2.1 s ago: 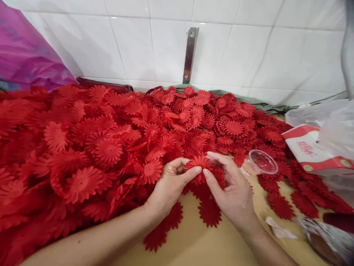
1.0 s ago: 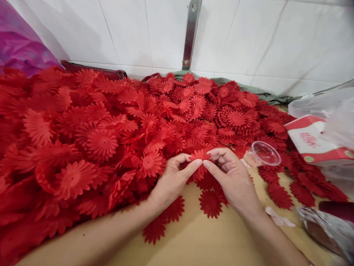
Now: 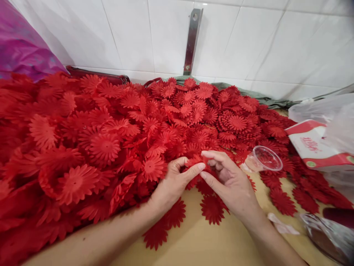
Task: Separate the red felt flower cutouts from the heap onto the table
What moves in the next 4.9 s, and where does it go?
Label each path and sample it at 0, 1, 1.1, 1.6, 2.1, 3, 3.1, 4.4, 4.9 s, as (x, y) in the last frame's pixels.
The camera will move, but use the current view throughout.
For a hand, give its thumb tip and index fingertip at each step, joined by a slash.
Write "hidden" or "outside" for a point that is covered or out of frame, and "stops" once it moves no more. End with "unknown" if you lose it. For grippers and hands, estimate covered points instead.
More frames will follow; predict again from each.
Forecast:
small stack of red felt flowers: (196, 162) (216, 154) (216, 156) (202, 162) (216, 158) (300, 194) (283, 193) hidden hidden
left hand: (205, 165)/(201, 171) (200, 166)/(190, 169) (197, 168)/(190, 166) (209, 158)/(201, 170) (232, 160)/(225, 173) (252, 203)/(248, 212) (227, 177)/(224, 183) outside (197, 157)/(197, 160)
right hand: (202, 171)/(202, 155) (222, 158)/(224, 144) (223, 158)/(223, 147) (213, 166)/(212, 153) (224, 162)/(222, 155) (315, 196)/(313, 189) (300, 200)/(298, 192) (215, 179)/(209, 195) (218, 155)/(215, 157)

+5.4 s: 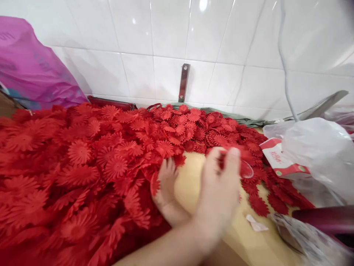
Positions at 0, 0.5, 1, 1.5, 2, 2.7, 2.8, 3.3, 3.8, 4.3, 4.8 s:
red felt flower: hidden hidden hidden (176, 152) (187, 157) (189, 167) (190, 166) (175, 204) stops
small round red felt flower: hidden hidden hidden hidden (210, 158) (194, 204) stops
cluster of large red felt flowers: hidden (247, 229) (204, 233) (168, 236) stops
left hand: (236, 152)/(237, 164) (247, 232)/(251, 233) unknown

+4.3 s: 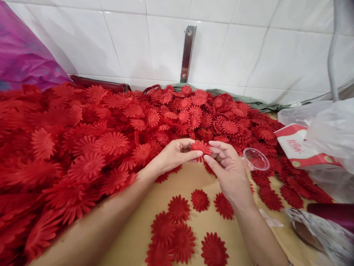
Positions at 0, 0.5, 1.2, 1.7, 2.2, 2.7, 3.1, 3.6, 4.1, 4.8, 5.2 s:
small stack of red felt flowers: (201, 149) (195, 154) (218, 149) (201, 153) (200, 152) (199, 152) (198, 156) (200, 153) (214, 149) (205, 152) (198, 150)
thin red felt flower: hidden hidden (200, 159) (181, 185) stops
small red felt flower: hidden hidden hidden hidden hidden hidden hidden hidden (196, 156) (164, 190) (164, 190)
left hand: (204, 154)/(202, 155) (206, 153)/(196, 159) (199, 161)/(190, 160) (202, 162)/(200, 157) (203, 158)/(203, 152) (208, 155)/(193, 158) (207, 150)/(192, 161) (209, 157)/(196, 161) (205, 147)/(190, 158) (211, 149)/(206, 159) (208, 149)/(193, 154)
right hand: (204, 156)/(209, 145) (203, 158)/(202, 152) (223, 148)/(225, 151) (205, 157)/(206, 156) (206, 155)/(215, 144) (203, 157)/(210, 144) (203, 156)/(205, 149) (208, 154)/(207, 150) (216, 151)/(217, 154) (206, 154)/(213, 145) (207, 154)/(208, 146)

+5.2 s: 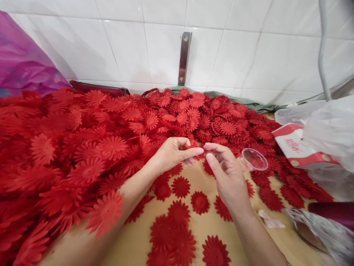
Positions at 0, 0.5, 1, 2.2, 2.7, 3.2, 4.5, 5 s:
small stack of red felt flowers: (196, 151) (210, 149) (198, 151) hidden hidden hidden hidden hidden
left hand: (207, 150)/(192, 155) (202, 150)/(183, 158) (199, 158)/(193, 161) (212, 144)/(209, 134) unknown
right hand: (206, 155)/(206, 146) (215, 150)/(214, 149) (201, 159)/(200, 147) (197, 207)/(191, 181) (144, 241)/(156, 191) (219, 198)/(227, 178) (202, 170)/(200, 168) (214, 160)/(214, 156)

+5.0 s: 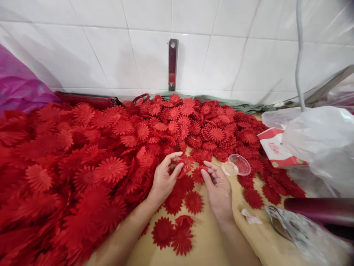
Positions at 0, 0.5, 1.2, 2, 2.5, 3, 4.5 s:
layered bunch of red felt flowers: (185, 164) (195, 172) (190, 172) (191, 171) (190, 170) hidden hidden
left hand: (182, 164)/(181, 154) (193, 175)/(194, 168) (190, 172)/(186, 181) (194, 178)/(187, 183) (184, 165)/(180, 161) unknown
right hand: (202, 169)/(204, 163) (201, 171)/(204, 166) (194, 177)/(194, 167) (197, 174)/(195, 175) (199, 173)/(204, 166) (195, 176)/(193, 172) (182, 163)/(181, 160)

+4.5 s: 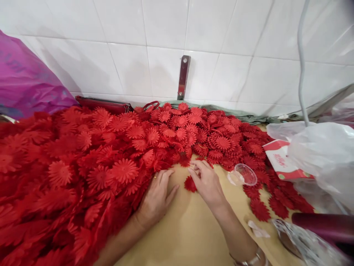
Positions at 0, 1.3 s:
left hand: (176, 185)/(175, 173) (168, 178)/(171, 167)
right hand: (189, 169)/(188, 166) (196, 174)/(196, 167)

